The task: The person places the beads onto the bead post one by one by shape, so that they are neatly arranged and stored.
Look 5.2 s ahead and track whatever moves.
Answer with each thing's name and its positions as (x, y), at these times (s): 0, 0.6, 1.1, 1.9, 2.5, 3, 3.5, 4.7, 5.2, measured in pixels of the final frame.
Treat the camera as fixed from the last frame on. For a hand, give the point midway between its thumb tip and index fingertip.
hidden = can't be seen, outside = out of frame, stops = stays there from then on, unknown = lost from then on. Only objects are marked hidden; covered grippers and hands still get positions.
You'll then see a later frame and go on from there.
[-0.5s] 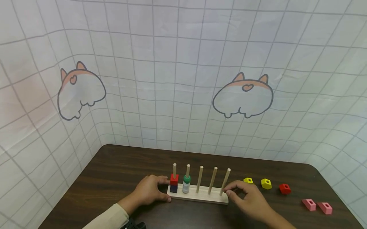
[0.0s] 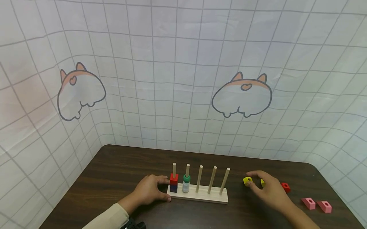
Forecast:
yellow pentagon bead: (248, 181) (248, 182) (246, 179) (240, 166) (234, 161) (224, 161) (212, 162) (201, 166) (201, 172)
right hand: (244, 176) (245, 178) (245, 176) (239, 164) (234, 160) (224, 160) (213, 161) (201, 164) (201, 170)

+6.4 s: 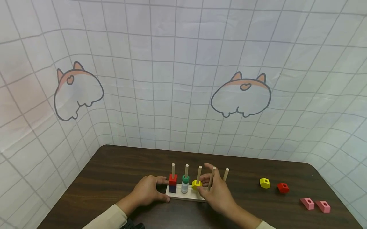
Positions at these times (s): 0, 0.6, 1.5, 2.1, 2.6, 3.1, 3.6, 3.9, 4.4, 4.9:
yellow pentagon bead: (265, 183) (265, 183) (265, 183) (265, 183) (265, 183) (265, 183) (254, 178) (247, 173) (240, 167) (234, 161)
right hand: (200, 173) (200, 176) (214, 192) (240, 184) (256, 178) (260, 181) (251, 176) (245, 171) (238, 165) (232, 160)

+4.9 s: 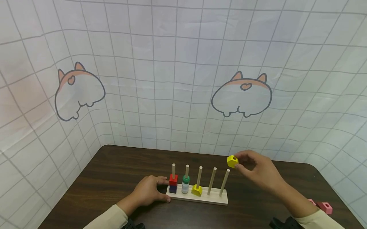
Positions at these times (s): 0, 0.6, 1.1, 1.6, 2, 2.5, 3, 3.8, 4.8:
yellow pentagon bead: (232, 162) (218, 162) (211, 162) (204, 162) (200, 165) (199, 167) (199, 172) (198, 181) (197, 185)
right hand: (232, 161) (219, 161) (212, 160) (205, 161) (201, 164) (200, 165) (200, 170) (202, 171) (206, 180)

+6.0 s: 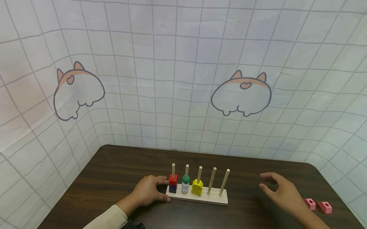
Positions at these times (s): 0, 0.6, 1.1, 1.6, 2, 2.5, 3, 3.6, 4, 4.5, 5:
red pentagon bead: (284, 187) (284, 187) (283, 187) (271, 184) (253, 181) (241, 172) (236, 165) (227, 160) (219, 161) (209, 163) (203, 164)
right hand: (256, 178) (271, 178) (274, 181) (267, 181) (249, 178) (239, 170) (234, 164) (225, 159) (218, 160) (208, 161) (203, 162)

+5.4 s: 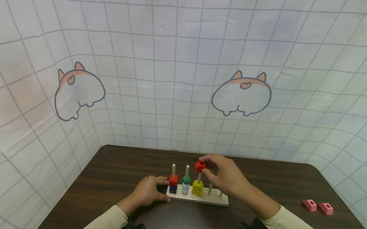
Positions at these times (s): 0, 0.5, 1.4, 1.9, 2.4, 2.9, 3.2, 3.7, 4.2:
red pentagon bead: (201, 167) (200, 169) (200, 176) (199, 180) stops
right hand: (200, 164) (200, 166) (203, 167) (204, 171) (207, 175) (219, 187) (233, 189) (267, 182) (292, 189)

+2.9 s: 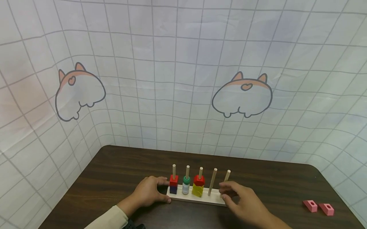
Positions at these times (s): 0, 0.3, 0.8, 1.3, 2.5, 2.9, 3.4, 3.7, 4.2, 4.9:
pink trapezoid bead: (310, 205) (310, 205) (310, 205) hidden (296, 199) (276, 194) (253, 187) (247, 181) (242, 167) (230, 163)
right hand: (219, 187) (233, 189) (267, 182) (293, 190) (288, 195) (269, 193) (249, 186) (244, 179) (242, 168) (230, 163)

